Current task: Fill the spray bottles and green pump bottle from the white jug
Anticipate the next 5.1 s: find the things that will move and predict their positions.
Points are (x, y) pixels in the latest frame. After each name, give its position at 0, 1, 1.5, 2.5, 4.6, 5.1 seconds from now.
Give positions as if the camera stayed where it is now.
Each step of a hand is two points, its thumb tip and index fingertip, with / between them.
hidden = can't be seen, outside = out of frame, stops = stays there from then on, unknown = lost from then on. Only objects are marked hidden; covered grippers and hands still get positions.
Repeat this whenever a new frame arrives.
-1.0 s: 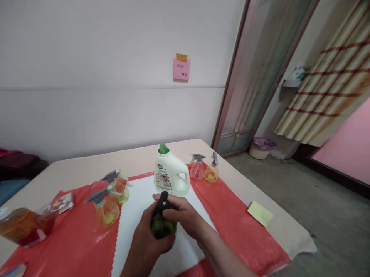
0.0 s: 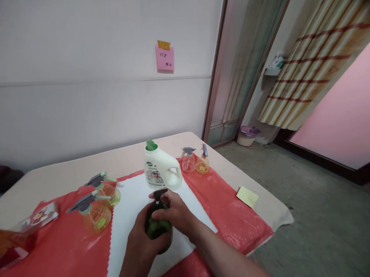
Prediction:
dark green pump bottle: (158, 220) (182, 203) (193, 176) (187, 183) stops
clear yellow spray bottle: (97, 217) (97, 217) (95, 219) (91, 222) (154, 244) (49, 229)
gray trigger spray head with tube: (86, 203) (86, 203) (85, 204) (85, 206) (194, 172) (128, 213)
left hand: (163, 228)/(151, 204) (163, 220)/(146, 202) (163, 225)/(157, 209) (45, 240)/(54, 234) (161, 258)/(154, 222) (59, 222)/(37, 225)
right hand: (151, 217)/(151, 198) (176, 184)/(176, 181) (191, 169)/(195, 166) (74, 223)/(82, 209) (184, 178)/(179, 180) (117, 227)/(128, 231)

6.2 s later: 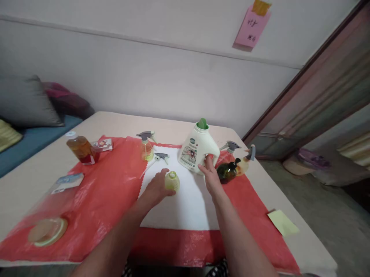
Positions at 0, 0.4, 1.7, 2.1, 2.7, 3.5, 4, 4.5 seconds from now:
white jug with green spout: (198, 149) (198, 150) (256, 183) (260, 192) (245, 189) (242, 188) stops
left hand: (174, 192)/(170, 172) (174, 188)/(171, 173) (182, 180)/(178, 180) (197, 170)/(196, 165) (189, 169)/(195, 170) stops
right hand: (199, 163)/(207, 153) (206, 153)/(205, 149) (226, 184)/(244, 150) (226, 189)/(234, 160) (219, 189)/(217, 164) (217, 187)/(215, 162) (219, 186)/(214, 161) (221, 186)/(215, 163)

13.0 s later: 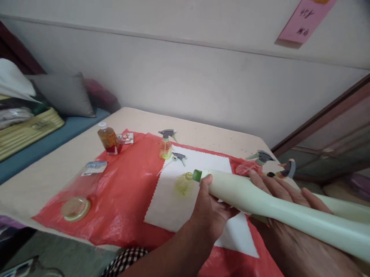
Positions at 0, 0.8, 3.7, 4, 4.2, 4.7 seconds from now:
clear yellow spray bottle: (183, 185) (183, 185) (143, 141) (143, 140) (152, 145) (215, 195)
white jug with green spout: (282, 210) (282, 210) (223, 155) stops
left hand: (210, 174)/(223, 176) (209, 174)/(222, 175) (153, 140)/(146, 132) (156, 143)/(150, 133) (164, 147)/(158, 137) (213, 208)/(213, 182)
right hand: (267, 212)/(248, 177) (268, 211)/(246, 176) (173, 157)/(175, 157) (171, 161)/(174, 159) (181, 171)/(186, 167) (358, 193)/(367, 184)

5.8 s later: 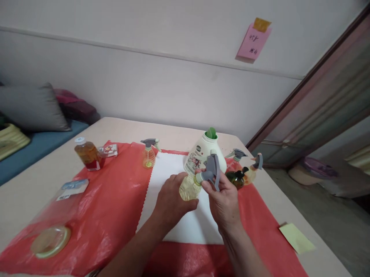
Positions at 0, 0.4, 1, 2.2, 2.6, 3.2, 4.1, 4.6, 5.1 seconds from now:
clear yellow spray bottle: (189, 187) (189, 188) (196, 198) (218, 194) (214, 190) (248, 194) (257, 186) stops
gray trigger spray head with tube: (211, 168) (209, 170) (209, 171) (253, 164) (252, 166) (258, 160) (273, 177) (277, 176) (277, 176)
left hand: (194, 199)/(188, 175) (194, 199)/(188, 177) (206, 207)/(194, 180) (203, 189)/(210, 195) (220, 209)/(195, 178) (205, 189)/(195, 183) (200, 196)/(195, 191) (167, 167)/(163, 163) (166, 158)/(163, 156)
right hand: (202, 181)/(203, 171) (199, 181)/(202, 174) (202, 177)/(195, 177) (246, 168)/(234, 168) (247, 166)/(233, 168) (253, 164)/(244, 168) (259, 179)/(265, 178) (279, 180)/(301, 184) unknown

